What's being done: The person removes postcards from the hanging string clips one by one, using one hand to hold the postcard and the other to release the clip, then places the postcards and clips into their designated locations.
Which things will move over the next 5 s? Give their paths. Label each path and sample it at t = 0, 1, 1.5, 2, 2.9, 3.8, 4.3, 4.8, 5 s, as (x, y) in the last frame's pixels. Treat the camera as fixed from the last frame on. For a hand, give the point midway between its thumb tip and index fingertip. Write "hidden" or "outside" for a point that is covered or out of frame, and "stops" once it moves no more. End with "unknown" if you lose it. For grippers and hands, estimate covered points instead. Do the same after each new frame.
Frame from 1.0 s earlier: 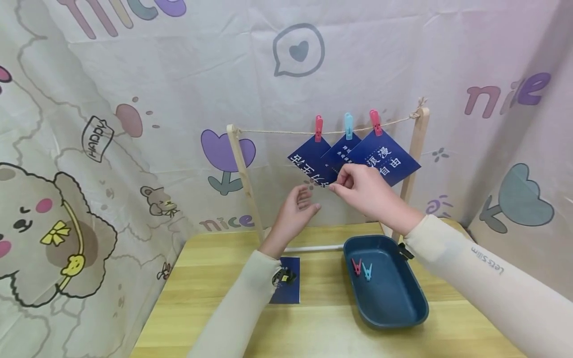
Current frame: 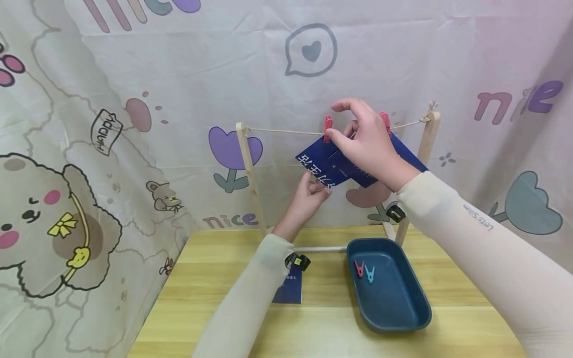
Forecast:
blue postcard reading 努力生活: (323, 163) (324, 169) (323, 170) (324, 170) (322, 169) (316, 184) (313, 198) (311, 217) (308, 226)
red clothespin: (329, 128) (327, 133) (327, 134) (327, 135) (329, 123) (332, 134) (338, 170) (349, 201) (352, 212)
left hand: (322, 177) (321, 188) (319, 188) (322, 190) (321, 190) (312, 204) (306, 220) (300, 236) (296, 244)
right hand: (325, 117) (317, 110) (320, 113) (318, 115) (324, 104) (329, 116) (337, 148) (344, 183) (345, 197)

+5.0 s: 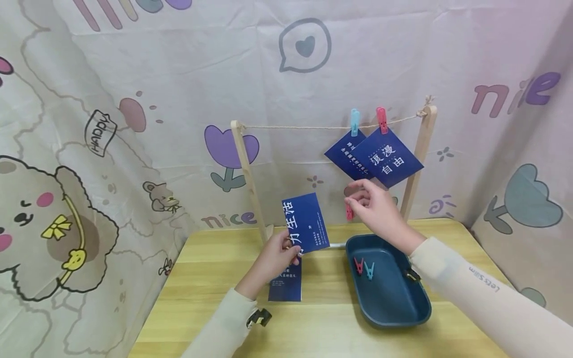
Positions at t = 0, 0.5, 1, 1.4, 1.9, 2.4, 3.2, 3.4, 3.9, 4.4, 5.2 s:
blue postcard reading 努力生活: (305, 224) (298, 240) (293, 255) (291, 265) (289, 271) (286, 274) (283, 275) (283, 274) (283, 276) (284, 277) (291, 281)
red clothespin: (349, 209) (358, 227) (370, 242) (375, 245) (379, 250) (375, 256) hidden hidden hidden hidden (382, 269)
left hand: (294, 243) (285, 257) (278, 272) (274, 280) (274, 287) (272, 290) (269, 290) (268, 289) (266, 288) (266, 295) (270, 264)
right hand: (342, 194) (351, 212) (362, 230) (366, 241) (371, 256) (372, 266) (369, 266) (369, 267) (368, 267) (368, 267) (372, 253)

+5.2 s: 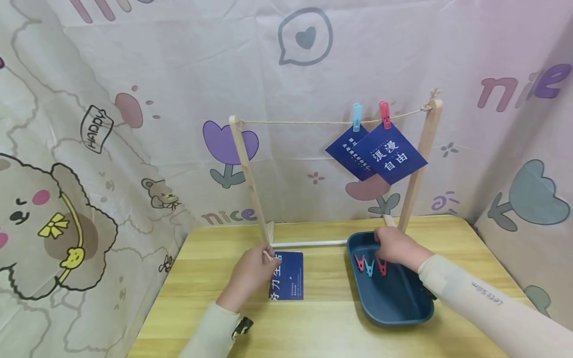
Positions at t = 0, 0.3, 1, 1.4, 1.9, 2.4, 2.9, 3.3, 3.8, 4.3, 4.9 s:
blue postcard with small text lines: (350, 152) (350, 152) (350, 152) (350, 152) (352, 154) (353, 156) (354, 158) (352, 159) (351, 161) (337, 171) (327, 187)
light blue clothespin: (357, 117) (357, 117) (357, 117) (357, 117) (356, 118) (355, 120) (355, 123) (356, 120) (356, 108) (359, 128) (364, 160)
left hand: (270, 262) (287, 232) (310, 176) (321, 159) (329, 153) (332, 154) (331, 154) (328, 155) (325, 159) (309, 167) (299, 180)
right hand: (373, 251) (365, 228) (357, 158) (359, 118) (352, 98) (348, 100) (347, 103) (348, 100) (354, 86) (360, 114) (364, 150)

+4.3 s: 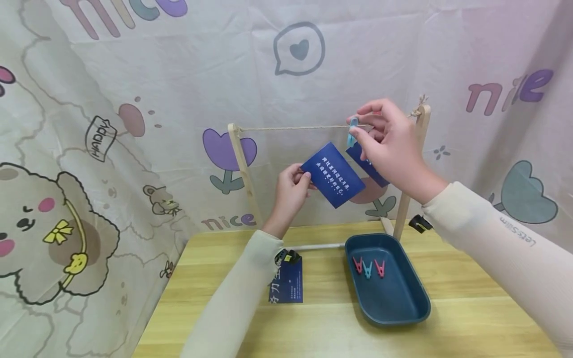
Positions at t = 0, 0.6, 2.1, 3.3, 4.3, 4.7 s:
blue postcard with small text lines: (333, 175) (324, 191) (300, 247) (286, 273) (287, 279) (288, 278)
light blue clothespin: (352, 133) (359, 164) (376, 249) (369, 299) stops
left hand: (306, 171) (296, 184) (277, 230) (266, 254) (270, 259) (272, 259)
right hand: (352, 119) (357, 153) (367, 239) (360, 290) stops

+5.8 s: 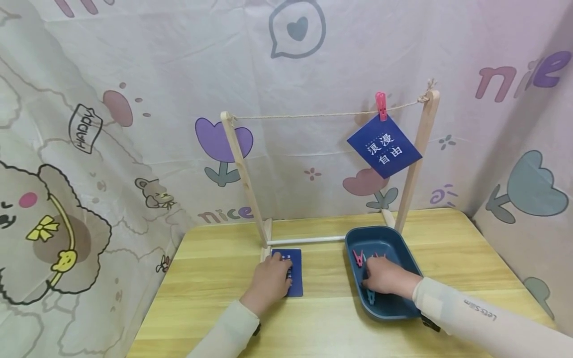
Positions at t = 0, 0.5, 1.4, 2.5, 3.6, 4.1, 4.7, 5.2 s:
blue postcard with small text lines: (288, 272) (288, 273) (295, 292) stops
blue postcard reading 浪漫自由: (384, 146) (384, 146) (384, 146) (384, 146) (385, 153) (384, 154) (377, 155) (366, 164)
red clothespin: (381, 106) (381, 106) (381, 106) (381, 106) (379, 113) (379, 112) (380, 99) (383, 95)
left hand: (286, 275) (284, 276) (296, 247) (344, 157) (362, 152) (360, 153) (352, 155) (340, 164)
right hand: (362, 287) (361, 287) (358, 257) (383, 113) (369, 93) (373, 94) (378, 81) (383, 78)

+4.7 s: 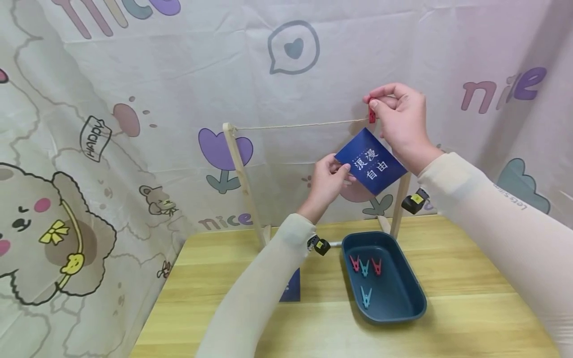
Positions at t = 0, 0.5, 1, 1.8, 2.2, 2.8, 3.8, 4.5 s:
blue postcard reading 浪漫自由: (370, 162) (360, 171) (347, 176) (338, 188) (332, 195) (326, 203) (317, 218) (309, 228)
red clothespin: (372, 110) (374, 107) (371, 124) (372, 157) (376, 168) (375, 182) (379, 206) (380, 222)
left hand: (346, 163) (335, 170) (322, 175) (314, 185) (309, 189) (303, 192) (297, 204) (290, 214)
right hand: (367, 94) (371, 92) (369, 109) (368, 144) (372, 155) (370, 171) (374, 197) (375, 217)

